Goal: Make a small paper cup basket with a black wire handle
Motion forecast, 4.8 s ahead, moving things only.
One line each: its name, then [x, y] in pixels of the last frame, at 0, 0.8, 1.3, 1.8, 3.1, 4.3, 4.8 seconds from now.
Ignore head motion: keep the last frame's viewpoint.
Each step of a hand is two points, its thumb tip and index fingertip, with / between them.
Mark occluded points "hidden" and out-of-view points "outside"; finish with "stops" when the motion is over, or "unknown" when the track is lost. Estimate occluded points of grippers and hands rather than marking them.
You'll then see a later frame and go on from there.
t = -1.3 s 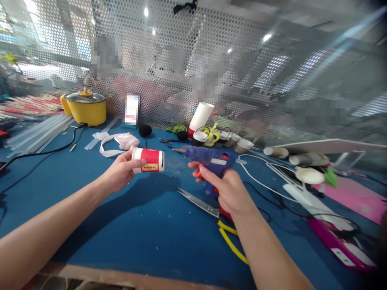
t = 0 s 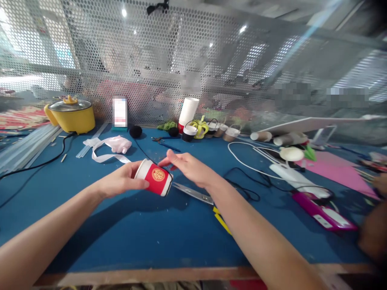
red and white paper cup: [155, 177] [150, 173] [148, 169] [150, 171] [148, 173] [147, 173] [147, 169]
thin black cord: [169, 184] [162, 174] [162, 171] [163, 168] [159, 163] [158, 164] [162, 167]
left hand: [152, 185]/[155, 173] [152, 169]/[151, 169] [150, 168]/[149, 167] [153, 170]/[151, 169] [151, 167]/[148, 167] stops
right hand: [165, 153]/[161, 168] [158, 164]/[162, 166] [161, 155]/[166, 168] [162, 161]/[167, 169] [160, 158]/[164, 165] [160, 158]/[164, 166] [160, 154]/[165, 164]

